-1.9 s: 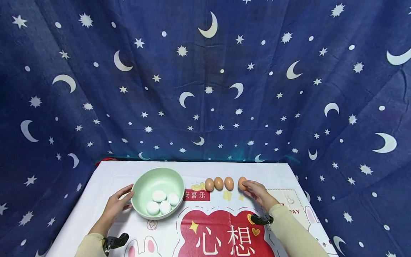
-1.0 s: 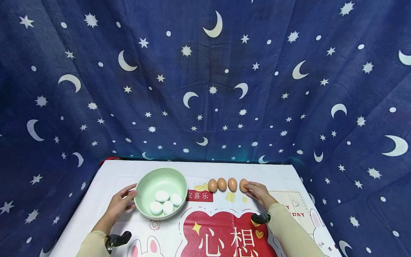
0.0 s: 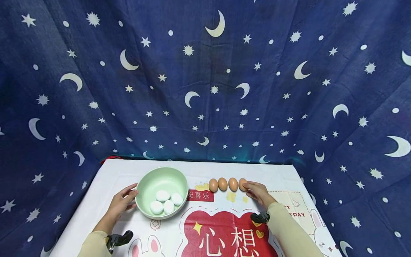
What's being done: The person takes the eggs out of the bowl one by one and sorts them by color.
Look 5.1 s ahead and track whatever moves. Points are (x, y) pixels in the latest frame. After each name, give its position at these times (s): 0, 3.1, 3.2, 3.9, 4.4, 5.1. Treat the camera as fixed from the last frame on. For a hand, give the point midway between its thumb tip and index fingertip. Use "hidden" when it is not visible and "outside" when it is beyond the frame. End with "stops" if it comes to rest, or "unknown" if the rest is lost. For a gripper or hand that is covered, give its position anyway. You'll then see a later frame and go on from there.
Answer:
white egg: (177, 198) (175, 204) (172, 203) (169, 190) (171, 191) (199, 199)
right hand: (248, 185) (174, 200) (172, 199) (170, 189) (173, 188) (201, 196)

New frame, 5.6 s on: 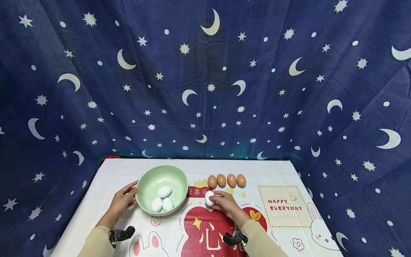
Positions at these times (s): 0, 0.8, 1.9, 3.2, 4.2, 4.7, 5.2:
white egg: (210, 198) (213, 197) (214, 197) (218, 196) stops
right hand: (211, 197) (214, 196) (215, 195) (220, 186) (171, 190) (168, 196) (169, 201)

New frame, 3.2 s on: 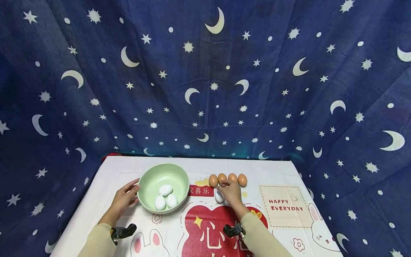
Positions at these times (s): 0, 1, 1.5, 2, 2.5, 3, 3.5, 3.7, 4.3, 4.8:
white egg: (171, 201) (171, 201) (171, 201) (172, 202) (172, 202) (170, 201) (169, 195) (172, 190) (179, 190) (194, 191)
right hand: (221, 185) (172, 189) (169, 194) (171, 200) (171, 199) (169, 197) (168, 194) (170, 188) (178, 188) (195, 188)

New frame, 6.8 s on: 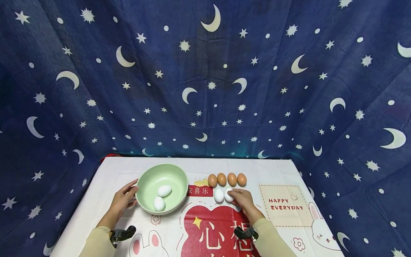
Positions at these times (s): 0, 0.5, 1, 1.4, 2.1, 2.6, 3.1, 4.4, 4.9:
right hand: (231, 193) (230, 194) (230, 193) (230, 193) (230, 188) (202, 180) (170, 180) (159, 193) (159, 190)

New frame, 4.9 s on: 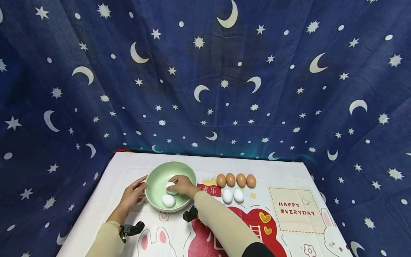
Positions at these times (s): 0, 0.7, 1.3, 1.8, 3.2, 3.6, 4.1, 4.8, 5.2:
white egg: (171, 188) (180, 182) (191, 187) (226, 188) (244, 195) (244, 196) (245, 197) (242, 196) (240, 195)
right hand: (168, 187) (177, 178) (191, 184) (228, 184) (254, 194) (252, 194) (250, 194) (245, 194) (244, 193)

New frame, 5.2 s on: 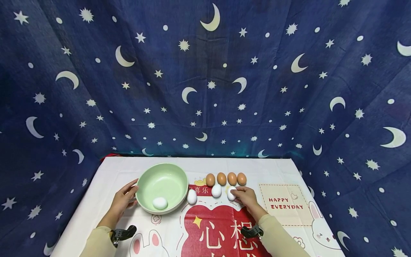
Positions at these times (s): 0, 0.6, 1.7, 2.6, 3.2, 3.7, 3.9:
right hand: (235, 191) (233, 190) (234, 185) (166, 186) (156, 202) stops

